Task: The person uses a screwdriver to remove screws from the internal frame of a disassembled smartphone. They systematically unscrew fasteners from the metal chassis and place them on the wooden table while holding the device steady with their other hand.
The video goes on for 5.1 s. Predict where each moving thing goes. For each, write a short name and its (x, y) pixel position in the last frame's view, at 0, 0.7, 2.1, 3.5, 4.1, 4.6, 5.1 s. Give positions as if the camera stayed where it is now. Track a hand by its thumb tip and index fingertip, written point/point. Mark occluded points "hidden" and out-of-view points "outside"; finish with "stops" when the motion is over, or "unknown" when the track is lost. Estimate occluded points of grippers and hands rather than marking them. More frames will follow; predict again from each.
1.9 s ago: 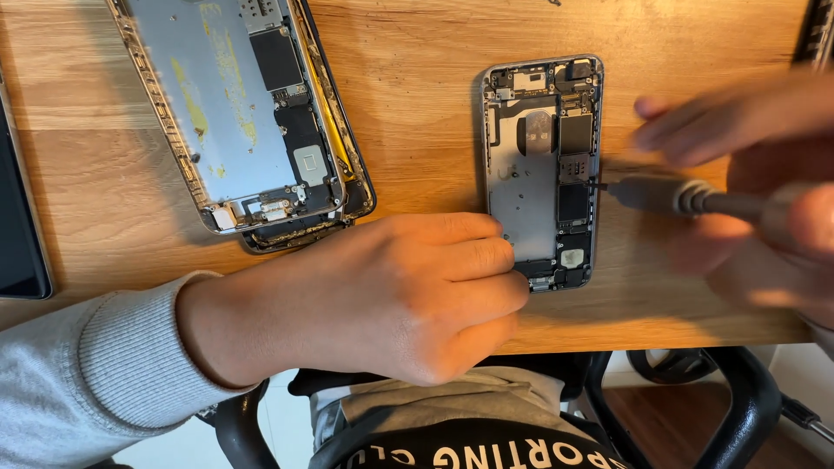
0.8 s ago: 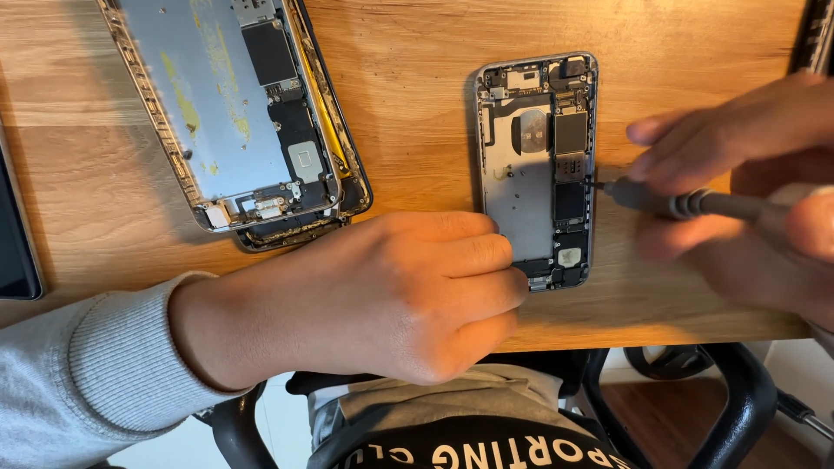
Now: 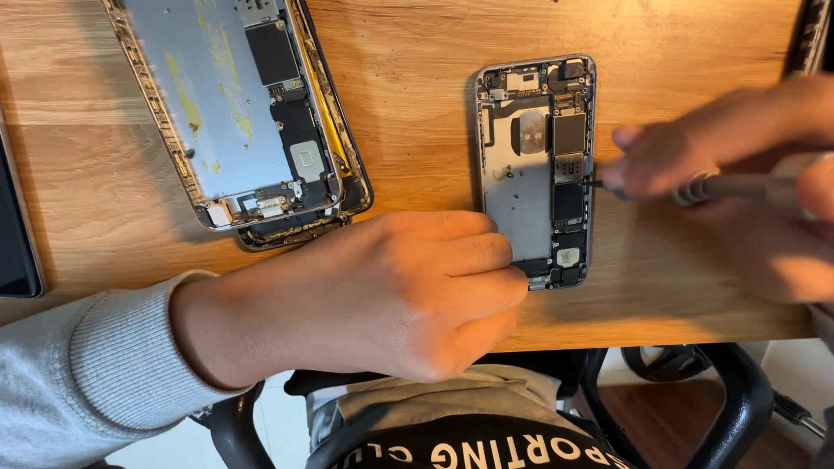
gray precision screwdriver: (710, 188) (708, 198) (728, 174) (810, 102) outside outside outside
small opened smartphone chassis: (534, 172) (534, 174) (533, 172) (536, 150) (540, 154) (536, 136) (528, 135)
left hand: (511, 272)/(448, 321) (513, 274)/(453, 317) (520, 270)/(456, 314) (515, 159)/(498, 181) (546, 255)/(462, 270) (514, 242)/(486, 230) (507, 230)/(474, 239)
right hand: (809, 167)/(653, 169) (647, 209)/(716, 215) (659, 198)/(657, 166) outside outside outside (611, 10)/outside

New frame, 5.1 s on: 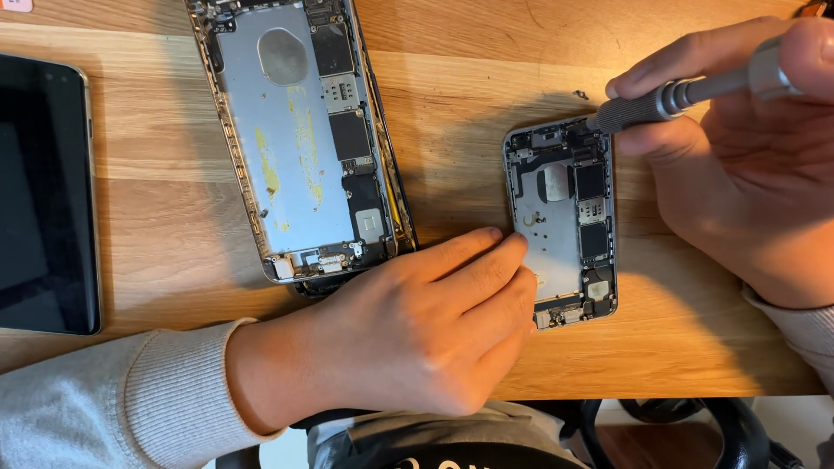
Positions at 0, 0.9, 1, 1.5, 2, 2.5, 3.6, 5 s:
gray precision screwdriver: (691, 92) (695, 92) (699, 86) (694, 90) (697, 84) (696, 99) (724, 316) (724, 216)
left hand: (543, 306)/(507, 305) (531, 298)/(510, 297) (530, 296)/(509, 298) (531, 302)/(508, 301) (531, 301)/(504, 302) (534, 299)/(506, 303) (565, 328)/(556, 307) (542, 314)/(492, 332)
right hand: (626, 114)/(774, 37) (649, 105)/(642, 82) (628, 103)/(671, 70) (651, 106)/(652, 84) (623, 103)/(650, 73) (640, 117)/(662, 67) (696, 338)/(690, 295) (671, 206)/(672, 219)

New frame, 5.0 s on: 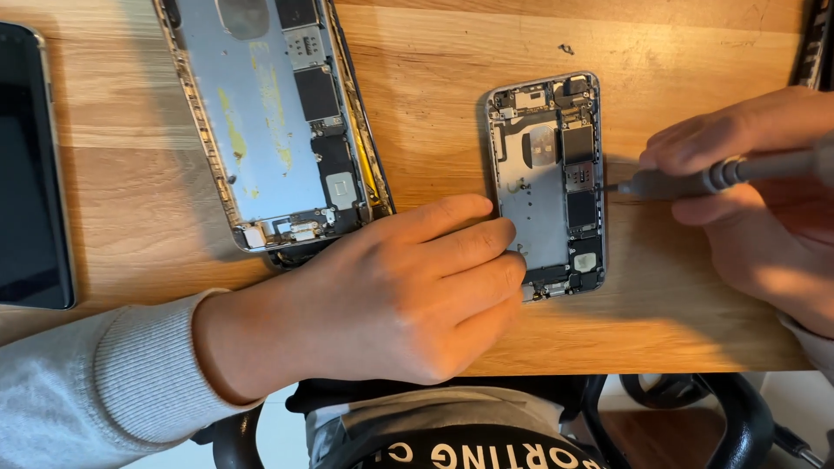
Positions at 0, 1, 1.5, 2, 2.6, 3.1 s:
gray precision screwdriver: (730, 173) (715, 235) (713, 246) (711, 239) (718, 225) (703, 247)
small opened smartphone chassis: (546, 186) (537, 174) stops
left hand: (530, 271)/(480, 294) (517, 256)/(464, 286) (515, 255)/(462, 287) (512, 260)/(461, 289) (504, 261)/(461, 296) (506, 262)/(453, 299)
right hand: (673, 166)/(674, 179) (654, 220)/(670, 221) (662, 298)/(698, 235) (715, 258)/(678, 205) (696, 260)/(683, 218) (783, 269)/(658, 245)

